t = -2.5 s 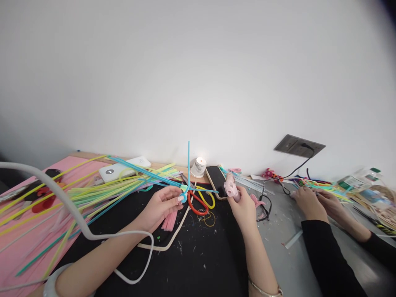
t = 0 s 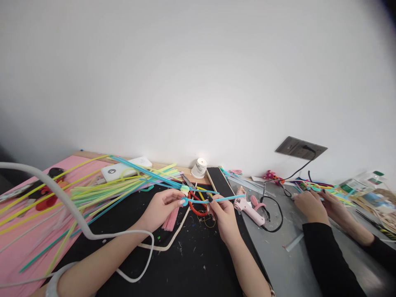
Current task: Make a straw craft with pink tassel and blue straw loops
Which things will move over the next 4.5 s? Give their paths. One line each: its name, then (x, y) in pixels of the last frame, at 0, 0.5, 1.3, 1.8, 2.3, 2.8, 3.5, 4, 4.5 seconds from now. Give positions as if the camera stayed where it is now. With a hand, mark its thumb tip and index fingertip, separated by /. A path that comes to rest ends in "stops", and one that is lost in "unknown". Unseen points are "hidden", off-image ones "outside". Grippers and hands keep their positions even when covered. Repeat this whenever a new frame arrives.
coiled blue straw with tail: (194, 201) (193, 201) (187, 207) (183, 207) (183, 205) (184, 203) (185, 202) (184, 204) (187, 208)
left hand: (186, 202)/(184, 199) (185, 197)/(181, 194) (182, 194)/(180, 190) (182, 195)/(179, 188) (184, 196)/(181, 190) (186, 197)/(183, 191) (186, 196)/(182, 189) (187, 198)/(183, 191) (190, 203)/(187, 195)
right hand: (210, 198)/(210, 207) (204, 201)/(205, 212) (191, 213)/(192, 221) (185, 215)/(185, 222) (181, 214)/(179, 222) (181, 214)/(180, 221) (179, 214)/(183, 221) (195, 207)/(193, 196) (191, 209)/(187, 201)

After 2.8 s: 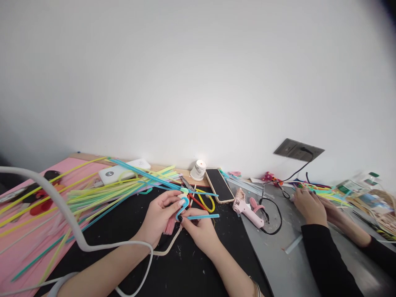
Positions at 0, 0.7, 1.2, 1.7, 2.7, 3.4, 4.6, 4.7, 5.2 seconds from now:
coiled blue straw with tail: (184, 206) (184, 205) (184, 207) (186, 211) stops
left hand: (185, 200)/(182, 193) (185, 199)/(181, 191) (186, 201)/(183, 193) (190, 206)/(186, 197) (190, 209)/(186, 199) (192, 208)/(187, 199) (192, 209)/(188, 200) (192, 209)/(188, 200) (187, 202)/(187, 200)
right hand: (180, 217)/(179, 224) (178, 217)/(182, 224) (194, 210)/(193, 199) (190, 212)/(187, 204) (189, 215)/(187, 208) stops

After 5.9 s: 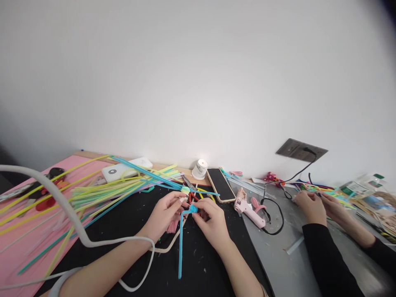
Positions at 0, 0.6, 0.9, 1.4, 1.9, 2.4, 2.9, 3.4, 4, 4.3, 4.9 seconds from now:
left hand: (186, 198)/(186, 197) (186, 198)/(186, 196) (186, 198)/(185, 196) (189, 203)/(186, 197) (187, 199)/(184, 195) (187, 199)/(184, 195) (186, 202)/(185, 199) (184, 202)/(185, 199) (182, 192)/(179, 203) (182, 192)/(183, 194) (181, 192)/(177, 200)

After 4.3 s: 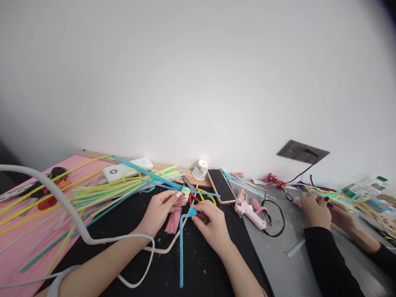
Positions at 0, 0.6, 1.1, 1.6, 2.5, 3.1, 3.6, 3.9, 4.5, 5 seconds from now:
left hand: (182, 192)/(184, 194) (181, 193)/(178, 201) (180, 190)/(176, 199) (185, 198)/(174, 201) (177, 189)/(171, 206) (183, 196)/(179, 196) (178, 191)/(173, 204) (180, 193)/(179, 196) (179, 190)/(177, 193) (175, 187)/(172, 200)

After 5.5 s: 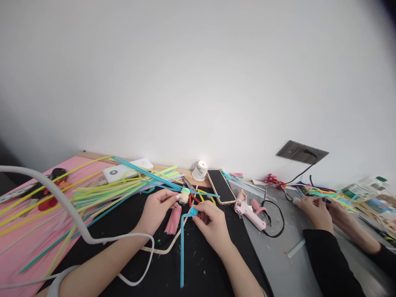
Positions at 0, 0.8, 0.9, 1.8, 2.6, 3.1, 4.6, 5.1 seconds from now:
coiled blue straw with tail: (189, 214) (189, 214) (189, 214) (192, 212) (193, 211) (194, 212) (185, 205) (193, 211)
left hand: (182, 196)/(179, 198) (175, 188)/(176, 182) (176, 190)/(177, 182) (182, 197)/(184, 200) (186, 199)/(189, 200) (188, 202)/(191, 203) (179, 192)/(176, 189) (190, 204)/(186, 200)
right hand: (195, 216)/(191, 211) (195, 215)/(192, 211) (195, 216)/(192, 211) (197, 214)/(195, 209) (197, 214)/(194, 208) (196, 213)/(194, 207) (210, 198)/(203, 202) (196, 209)/(194, 207)

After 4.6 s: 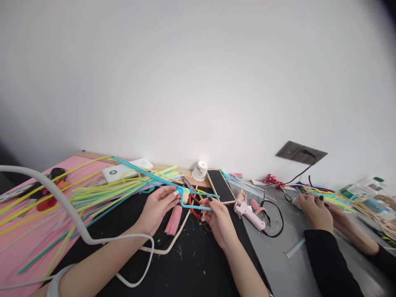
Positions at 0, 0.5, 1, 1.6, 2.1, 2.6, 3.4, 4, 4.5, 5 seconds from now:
pink hot glue gun: (247, 212) (247, 212) (247, 212) (247, 212) (247, 212) (247, 212) (247, 212) (243, 207) (247, 197) (217, 202)
coiled blue straw with tail: (184, 205) (193, 211) (193, 211) (194, 208) (194, 208) (194, 208) (193, 201) (189, 195) stops
left hand: (179, 192)/(176, 189) (190, 204)/(186, 200) (191, 210)/(189, 203) (192, 210)/(191, 206) (192, 210)/(189, 205) (192, 211)/(188, 207) (191, 208)/(186, 207) (188, 202)/(183, 200) (186, 200)/(182, 198) (184, 198)/(182, 195)
right hand: (210, 198)/(203, 203) (196, 209)/(194, 207) (192, 213)/(194, 212) (202, 204)/(202, 207) (201, 206)/(202, 209) (202, 206)/(204, 211) (210, 200)/(209, 198) (248, 215)/(250, 202) (247, 205)/(249, 198) (210, 212)/(206, 199)

